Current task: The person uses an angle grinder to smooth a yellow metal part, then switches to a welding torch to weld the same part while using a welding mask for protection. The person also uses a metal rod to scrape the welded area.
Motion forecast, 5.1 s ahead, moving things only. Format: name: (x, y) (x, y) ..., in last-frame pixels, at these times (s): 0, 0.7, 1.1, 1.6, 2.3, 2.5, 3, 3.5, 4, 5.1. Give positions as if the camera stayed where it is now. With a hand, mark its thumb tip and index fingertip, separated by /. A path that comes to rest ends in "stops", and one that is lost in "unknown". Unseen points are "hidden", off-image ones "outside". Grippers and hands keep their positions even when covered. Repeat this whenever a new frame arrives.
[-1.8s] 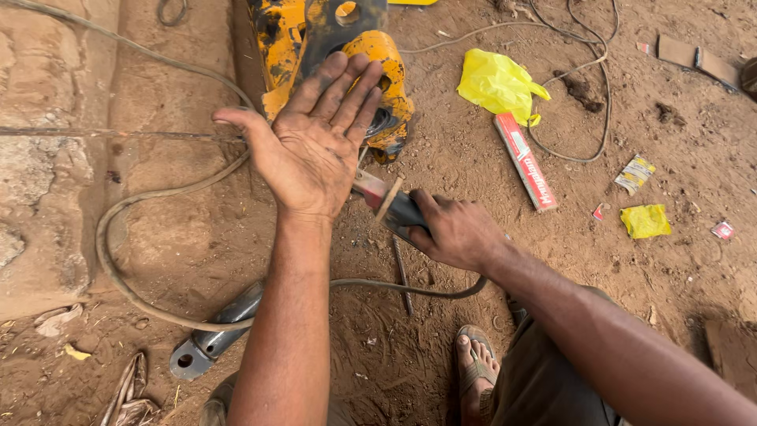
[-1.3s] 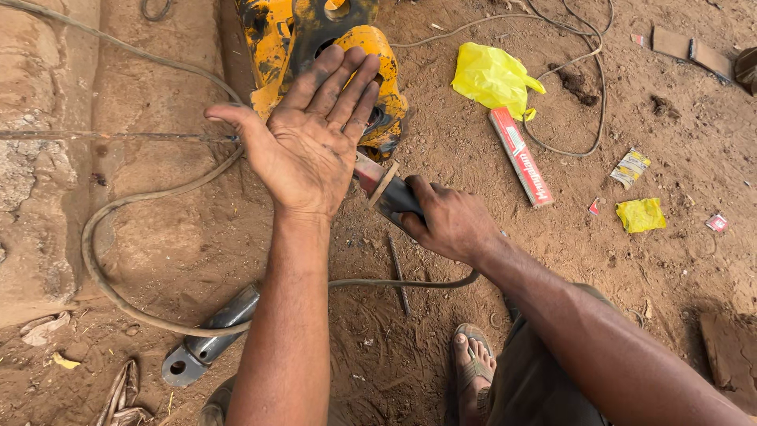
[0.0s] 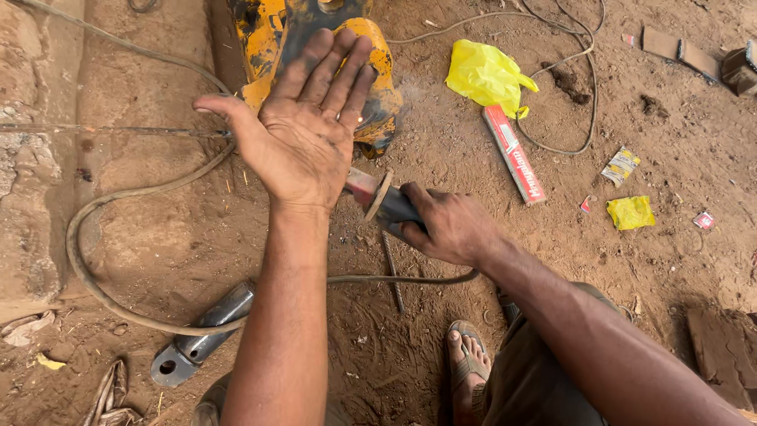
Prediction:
welding electrode holder with rod and cable: (386, 199) (390, 190) (402, 198) (396, 208) (396, 204) (424, 205) (414, 196) (387, 193) (380, 190) (391, 196)
left hand: (195, 102)/(329, 45) (209, 106)/(341, 44) (286, 104)/(414, 77) (272, 98)/(405, 77) (137, 117)/(278, 39) (151, 120)/(278, 39) (158, 118)/(284, 40) (166, 116)/(289, 44) (184, 114)/(307, 48) (195, 106)/(323, 54)
right hand: (406, 228)/(410, 195) (405, 219)/(416, 188) (404, 218)/(418, 186) (406, 226)/(413, 191) (411, 245)/(407, 215) (422, 237)/(419, 218) (404, 227)/(403, 201) (377, 223)/(377, 198) (367, 219)/(369, 201) (383, 227)/(380, 208)

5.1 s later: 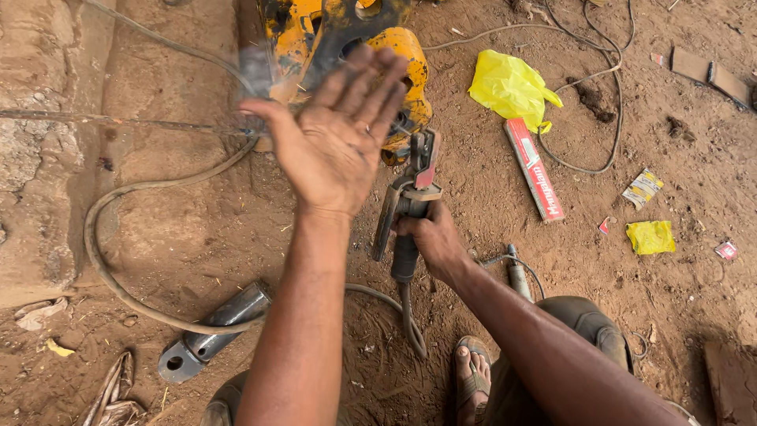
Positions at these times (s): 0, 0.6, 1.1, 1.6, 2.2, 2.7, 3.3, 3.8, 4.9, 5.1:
left hand: (239, 101)/(368, 58) (215, 105)/(341, 45) (254, 99)/(380, 64) (303, 107)/(424, 82) (273, 100)/(399, 69) (219, 106)/(344, 48) (248, 108)/(374, 61) (321, 111)/(436, 95) (192, 111)/(327, 55) (199, 119)/(322, 54)

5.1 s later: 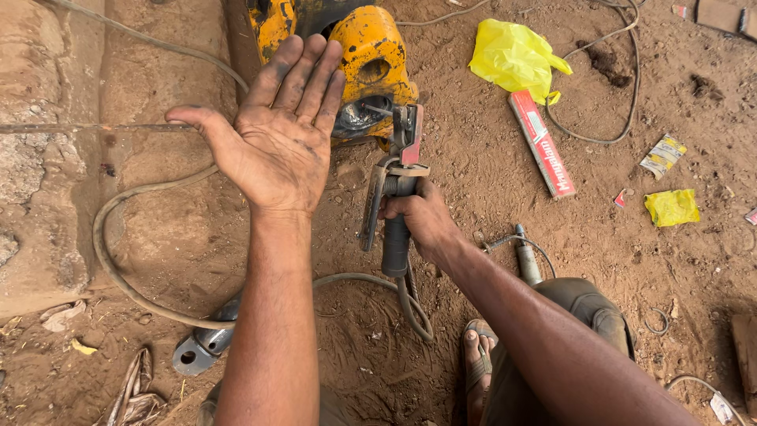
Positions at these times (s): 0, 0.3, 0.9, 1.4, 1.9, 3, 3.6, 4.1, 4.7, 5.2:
welding electrode holder with rod and cable: (400, 183) (385, 184) (379, 184) (387, 186) (388, 181) (389, 185) (390, 182) (387, 186) stops
left hand: (168, 123)/(292, 40) (164, 119)/(298, 45) (224, 110)/(350, 64) (251, 115)/(382, 74) (180, 118)/(310, 51) (254, 114)/(387, 76) (167, 116)/(296, 40) (165, 121)/(291, 47) (214, 108)/(341, 58) (264, 113)/(391, 81)
right hand: (391, 215)/(391, 189) (373, 213)/(375, 191) (368, 210)/(367, 190) (371, 213)/(374, 185) (374, 209)/(376, 189) (373, 214)/(375, 191) (379, 212)/(380, 191) (375, 217)/(375, 196) stops

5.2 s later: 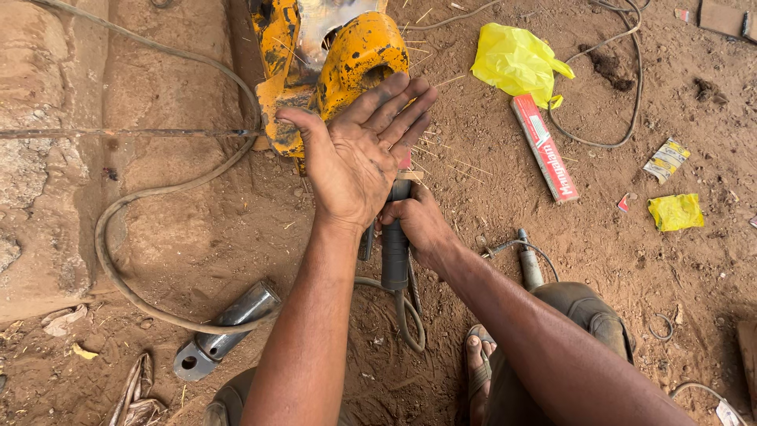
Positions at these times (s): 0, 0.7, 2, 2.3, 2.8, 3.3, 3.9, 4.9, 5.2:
welding electrode holder with rod and cable: (400, 188) (404, 184) (384, 179) (380, 181) (380, 187) (381, 187) (449, 187) (383, 211) (372, 206)
left hand: (276, 116)/(403, 81) (193, 119)/(319, 50) (191, 116)/(329, 58) (212, 121)/(341, 58) (256, 125)/(385, 82) (258, 125)/(390, 85) (413, 190)/(401, 207) (369, 253)/(353, 234) (357, 246)/(335, 228)
right hand: (385, 218)/(386, 193) (393, 215)/(393, 195) (365, 204)/(369, 188) (361, 203)/(360, 196) (356, 199)/(361, 191) (357, 196)/(362, 192) (426, 206)/(432, 188) (364, 217)/(358, 221) (356, 211)/(355, 210)

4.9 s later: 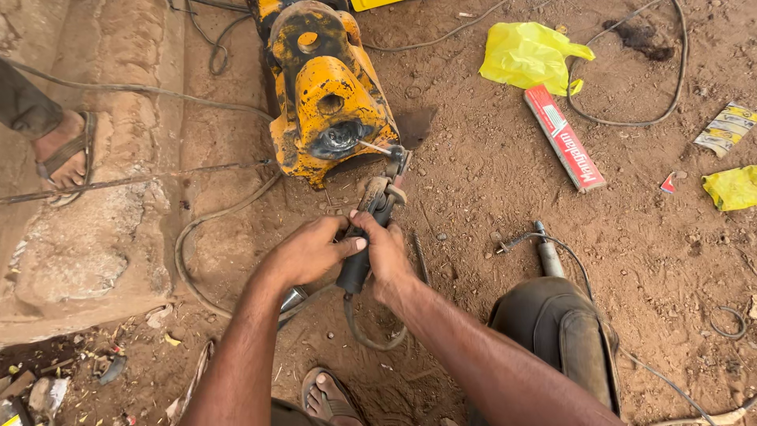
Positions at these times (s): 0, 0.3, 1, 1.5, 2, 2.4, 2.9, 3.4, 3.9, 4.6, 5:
welding electrode holder with rod and cable: (378, 207) (371, 204) (388, 208) (376, 191) (373, 195) (368, 193) (365, 189) (354, 249) (353, 264) (385, 197) (378, 198)
black handheld welding mask: hidden hidden outside outside (28, 7) (89, 102) (192, 134) (278, 148) (301, 153) (102, 139) (130, 174)
left hand: (361, 244)/(354, 229) (356, 240)/(343, 226) (378, 238)/(368, 234) (20, 13)/outside outside (159, 158)/(161, 183) (221, 200)/(219, 233) (270, 213)/(255, 234) (285, 211)/(270, 224) (161, 192)/(192, 217) (168, 203)/(180, 221)
right hand: (356, 213)/(364, 218) (349, 209)/(360, 209) (373, 208)/(374, 215) (348, 201)/(367, 204) (346, 205)/(361, 209) (342, 199)/(356, 204) (339, 199)/(357, 202) (349, 200)/(361, 199) (360, 199)/(360, 205) (356, 198)/(373, 202) (351, 200)/(365, 207)

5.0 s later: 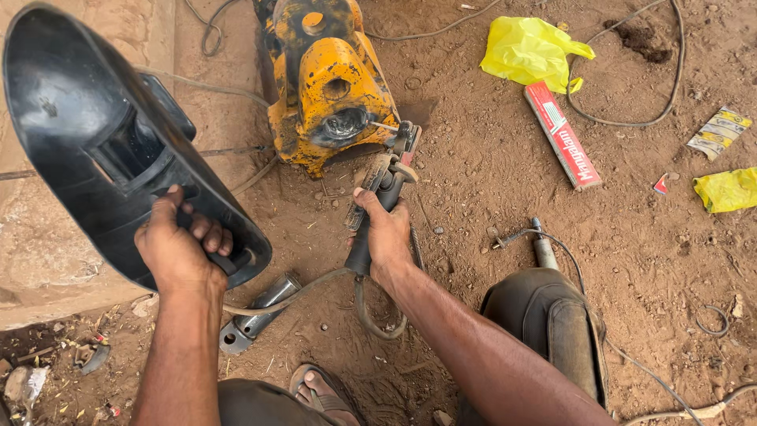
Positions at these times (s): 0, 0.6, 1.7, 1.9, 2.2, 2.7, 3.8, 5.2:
welding electrode holder with rod and cable: (386, 189) (375, 193) hidden hidden (395, 192) (392, 185) (364, 183) (372, 205)
black handheld welding mask: (132, 160) (150, 161) (335, 159) (328, 154) (199, 144) (180, 165) (215, 154) (273, 140)
left hand: (171, 190)/(184, 209) (177, 188)/(197, 211) (327, 206)/(310, 238) (319, 200)/(311, 229) (227, 172)/(240, 199) (192, 180)/(206, 204) (226, 169)/(238, 200) (269, 169)/(269, 194)
right hand: (358, 191)/(371, 198) (346, 200)/(363, 204) (373, 201)/(350, 205) (377, 199)/(358, 202) (369, 190)/(385, 200) (365, 187)/(384, 196) (376, 220)/(388, 181) (375, 227)/(384, 190)

